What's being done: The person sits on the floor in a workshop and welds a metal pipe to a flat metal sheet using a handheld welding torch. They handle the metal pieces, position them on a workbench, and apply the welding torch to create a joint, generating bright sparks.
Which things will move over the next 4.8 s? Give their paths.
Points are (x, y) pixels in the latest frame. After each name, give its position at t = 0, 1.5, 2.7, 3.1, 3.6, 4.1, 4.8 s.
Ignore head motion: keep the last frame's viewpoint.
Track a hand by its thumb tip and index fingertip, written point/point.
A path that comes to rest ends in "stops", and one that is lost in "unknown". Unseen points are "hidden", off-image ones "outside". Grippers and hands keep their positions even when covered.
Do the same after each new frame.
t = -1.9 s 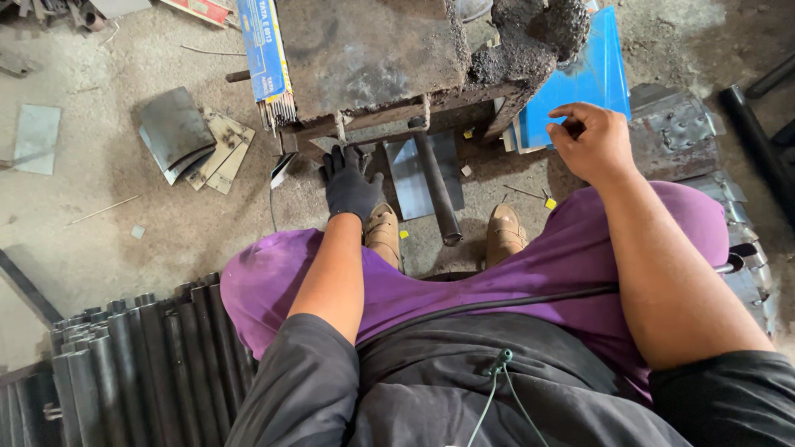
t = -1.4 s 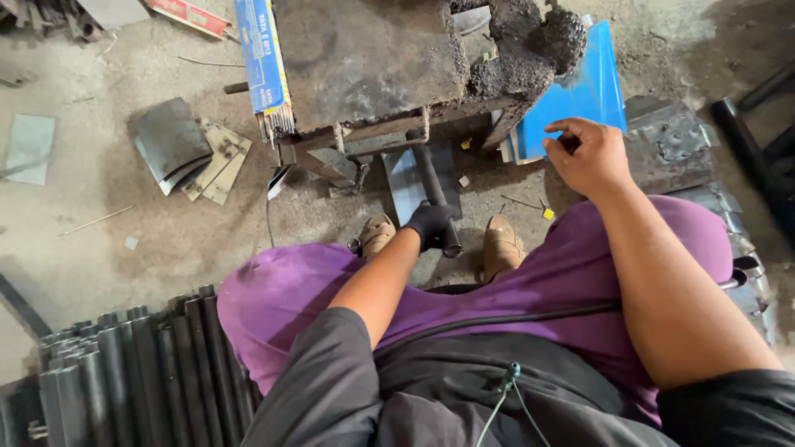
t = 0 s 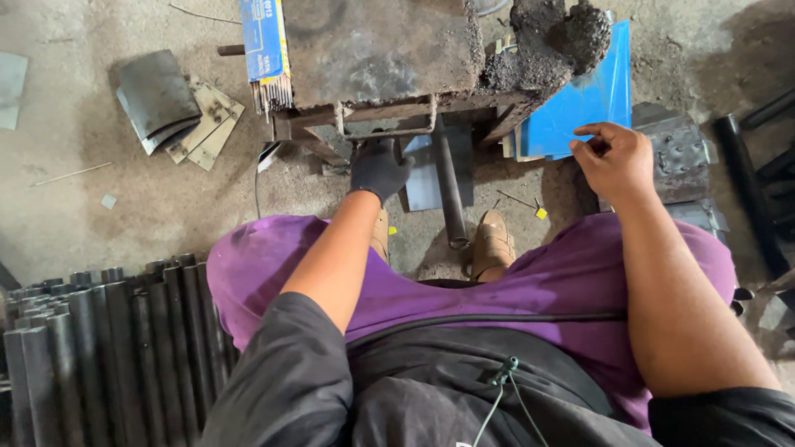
metal pipe with flat base plate: (447, 180) (442, 165) (445, 200) (416, 258) (449, 245) (398, 175) (356, 9)
left hand: (411, 160)/(391, 140) (451, 210)/(460, 210) (476, 143)/(467, 116) (438, 109)/(407, 71) (404, 131)/(415, 84) (401, 160)/(483, 97) (288, 20)/outside
right hand: (574, 143)/(579, 132) (589, 156)/(595, 143) (610, 156)/(618, 144) (631, 144)/(638, 134) (632, 144)/(647, 125) (610, 146)/(623, 128) outside

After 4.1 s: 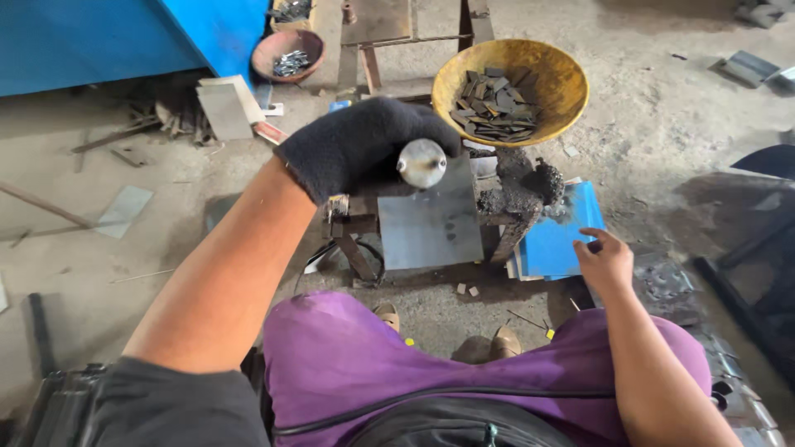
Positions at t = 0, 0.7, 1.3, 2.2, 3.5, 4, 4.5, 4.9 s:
metal pipe with flat base plate: (424, 180) (411, 140) stops
small flat metal piece: hidden hidden hidden (429, 173) (417, 187) hidden hidden hidden
black welding torch with electrode and cable: hidden hidden hidden hidden (734, 201) (539, 200) (531, 206) (524, 209)
left hand: (424, 185)/(455, 150) (352, 167)/(342, 156) (379, 152)/(371, 145) (422, 176)/(433, 176) (420, 196)/(413, 197) (415, 171)/(410, 168) (402, 167)/(403, 164) (407, 166)/(407, 164)
right hand: (576, 243)/(582, 231) (541, 143)/(546, 134) (525, 110)/(533, 97) (431, 181)/(434, 167) outside/(789, 163) (545, 179)/(540, 185) (537, 184)/(534, 190) (529, 186)/(527, 195)

